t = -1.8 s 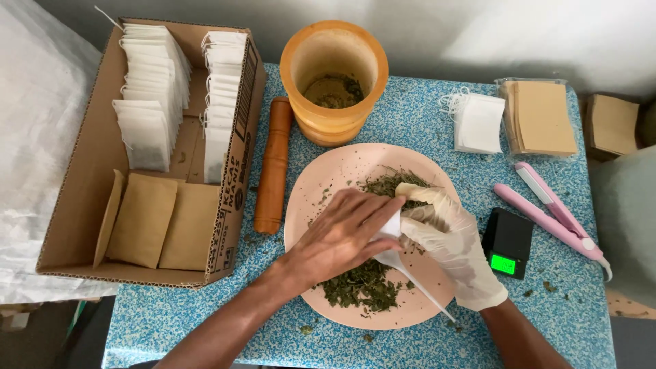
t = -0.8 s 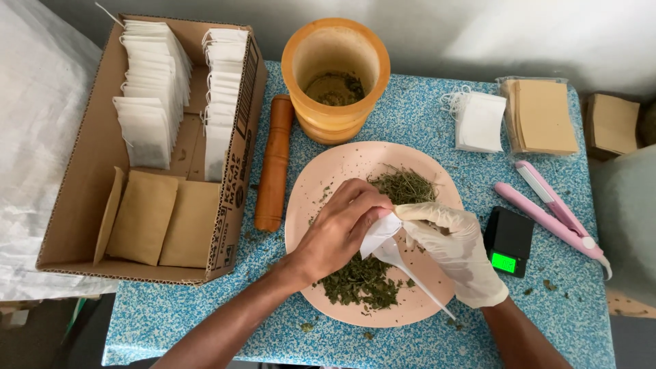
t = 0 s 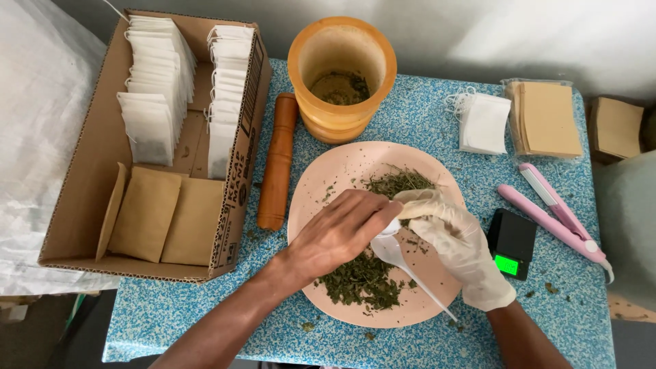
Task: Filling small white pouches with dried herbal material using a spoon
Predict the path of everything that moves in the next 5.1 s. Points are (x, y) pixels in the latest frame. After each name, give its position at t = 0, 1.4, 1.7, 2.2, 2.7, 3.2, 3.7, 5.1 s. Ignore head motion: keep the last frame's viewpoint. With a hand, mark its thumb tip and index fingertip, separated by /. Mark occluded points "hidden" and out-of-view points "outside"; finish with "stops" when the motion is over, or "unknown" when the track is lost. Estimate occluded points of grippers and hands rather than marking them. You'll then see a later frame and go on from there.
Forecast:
small white tea pouch: (388, 227) (387, 226) (389, 229) (383, 223) (365, 210) (346, 206) (345, 211) (372, 232)
white plastic spoon: (409, 272) (409, 272) (409, 272) (409, 272) (399, 261) (404, 244) (419, 220) (432, 226)
left hand: (374, 212)/(397, 211) (396, 253)/(392, 205) (403, 255)/(400, 208) (394, 239)/(389, 203) (382, 222)/(370, 191) (362, 216)/(356, 184) (361, 221)/(356, 185) (382, 248)/(382, 207)
right hand: (404, 220)/(395, 205) (402, 246)/(394, 222) (405, 231)/(394, 237) (407, 221)/(393, 224) (394, 275)/(417, 273) (417, 239)/(400, 226) (425, 229)/(414, 214) (436, 224)/(431, 219)

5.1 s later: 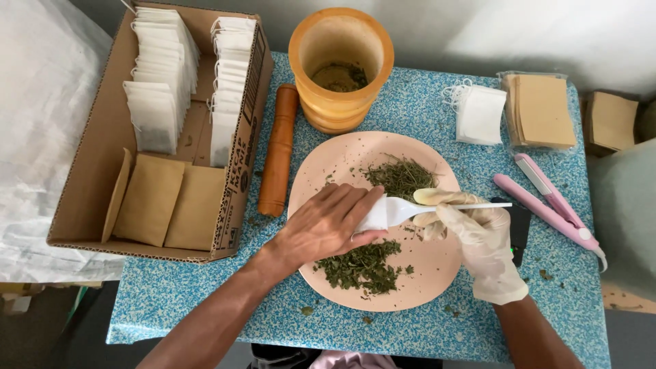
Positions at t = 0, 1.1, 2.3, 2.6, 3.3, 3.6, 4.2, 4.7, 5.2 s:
small white tea pouch: (373, 215) (376, 216) (377, 213) (372, 207) (360, 197) (362, 200) (364, 205) (371, 216) (372, 208)
white plastic spoon: (430, 208) (430, 209) (432, 209) (440, 203) (440, 215) (417, 232) (424, 230) (448, 197) (418, 214)
left hand: (382, 231)/(382, 191) (386, 230)/(390, 195) (385, 229)/(389, 196) (377, 219)/(382, 189) (372, 211)/(367, 170) (373, 217)/(377, 177) (376, 225)/(378, 183) (383, 237)/(380, 190) (385, 229)/(378, 177)
right hand: (435, 207)/(430, 203) (434, 206)/(422, 208) (432, 203)/(419, 198) (458, 196)/(447, 188) (455, 202)/(434, 209) (426, 213)/(414, 223) (442, 212)/(419, 218) (471, 187)/(446, 189) (410, 207)/(403, 204)

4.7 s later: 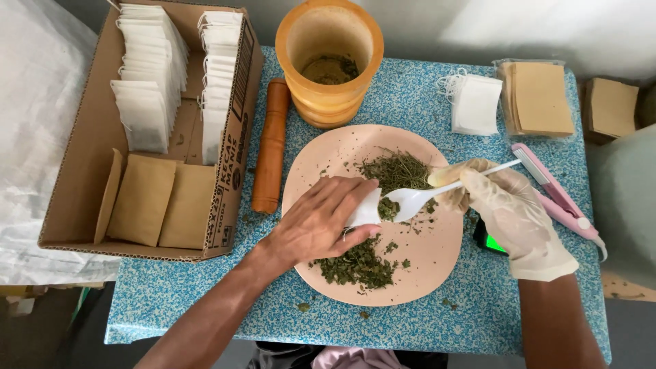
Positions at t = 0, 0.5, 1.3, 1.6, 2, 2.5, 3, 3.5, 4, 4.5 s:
small white tea pouch: (366, 210) (367, 202) (351, 187) (353, 187) (356, 192) (368, 207) (363, 198) (355, 189) stops
white plastic spoon: (443, 189) (411, 206) (388, 206) (388, 213) (411, 209) (436, 192) (414, 224) (410, 204) (400, 224) (408, 219)
left hand: (379, 231)/(374, 183) (380, 223)/(372, 170) (368, 204)/(360, 153) (369, 207)/(364, 155) (369, 214)/(368, 162) (379, 236)/(375, 180) (373, 223)/(368, 170) (365, 210)/(362, 160) (370, 211)/(369, 162) (367, 212)/(369, 163)
right hand: (467, 178)/(442, 181) (404, 199)/(398, 197) (398, 203)/(385, 197) (397, 204)/(385, 208) (430, 193)/(410, 198) (456, 185)/(432, 185) (419, 240)/(412, 213) (430, 202)/(411, 194) (406, 213)/(394, 220) (422, 206)/(405, 214)

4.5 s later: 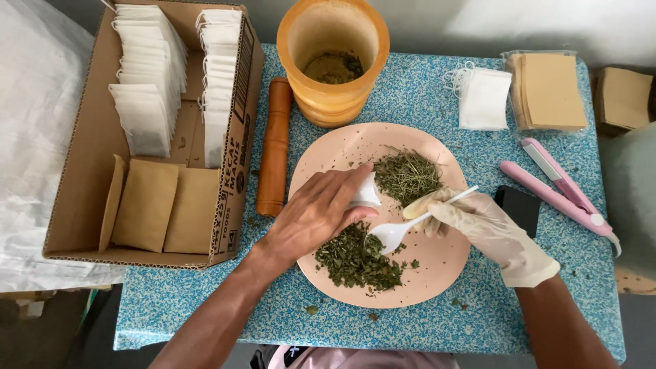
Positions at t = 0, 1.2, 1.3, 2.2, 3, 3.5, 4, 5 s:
small white tea pouch: (365, 192) (371, 200) (372, 200) (358, 178) (358, 185) (358, 188) (358, 186) (363, 197)
white plastic spoon: (417, 219) (422, 195) (413, 204) (387, 219) (409, 211) (408, 219) (424, 205) (452, 188)
left hand: (376, 213)/(377, 164) (383, 228)/(375, 173) (383, 227)/(375, 171) (369, 196)/(363, 151) (371, 203)/(364, 152) (371, 209)/(368, 159) (370, 210)/(363, 160) (376, 219)/(368, 170)
right hand: (431, 205)/(413, 214) (428, 201)/(409, 187) (417, 212)/(404, 192) (403, 218)/(383, 213) (418, 208)/(404, 199) (414, 209)/(401, 210) (437, 205)/(415, 201) (484, 177)/(453, 181)

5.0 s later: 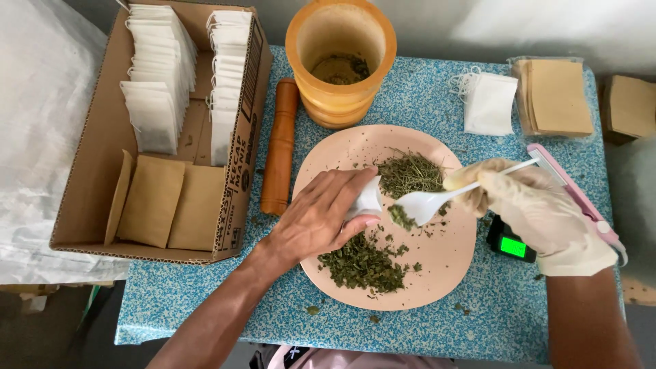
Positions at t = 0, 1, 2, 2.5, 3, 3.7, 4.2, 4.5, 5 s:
small white tea pouch: (366, 199) (366, 194) (355, 179) (357, 178) (358, 182) (358, 191) stops
white plastic spoon: (456, 192) (409, 200) (389, 191) (380, 203) (396, 212) (435, 165) (419, 200) (450, 182) (401, 214)
left hand: (379, 221)/(371, 171) (376, 219)/(370, 165) (367, 201)/(360, 150) (370, 200)/(363, 150) (370, 201)/(364, 151) (372, 213)/(363, 162) (374, 216)/(360, 158) (372, 212)/(359, 158) (369, 207)/(365, 155)
right hand: (489, 181)/(457, 185) (418, 206)/(405, 192) (405, 197)/(390, 194) (390, 205)/(375, 196) (411, 201)/(396, 205) (459, 157)/(432, 162) (430, 221)/(419, 197) (471, 183)/(452, 168) (413, 213)/(397, 202)

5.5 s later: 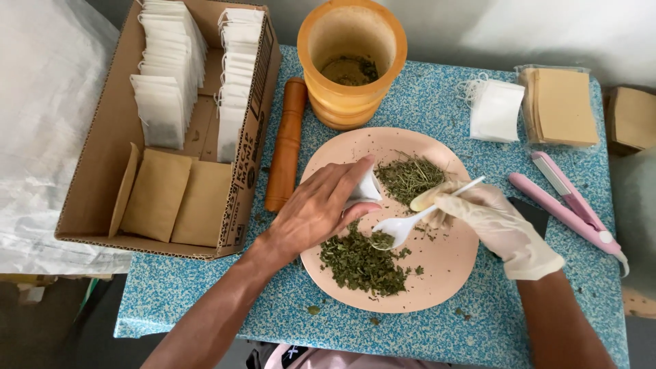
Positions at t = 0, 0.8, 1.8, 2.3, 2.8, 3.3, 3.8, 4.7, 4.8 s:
white plastic spoon: (421, 214) (419, 191) (411, 224) (410, 242) (436, 242) (417, 231) (421, 228) (451, 170) (450, 176)
left hand: (375, 208)/(372, 159) (381, 220)/(371, 166) (372, 200)/(370, 156) (374, 203)/(367, 161) (379, 209)/(368, 160) (379, 205)/(374, 157) (375, 206)/(375, 164) (382, 215)/(375, 173) (380, 214)/(375, 173)
right hand: (440, 201)/(423, 200) (429, 195)/(410, 181) (430, 220)/(411, 216) (421, 235)/(400, 238) (443, 224)/(430, 228) (423, 208)/(411, 218) (432, 208)/(418, 218) (482, 161)/(444, 169) (473, 174)/(442, 170)

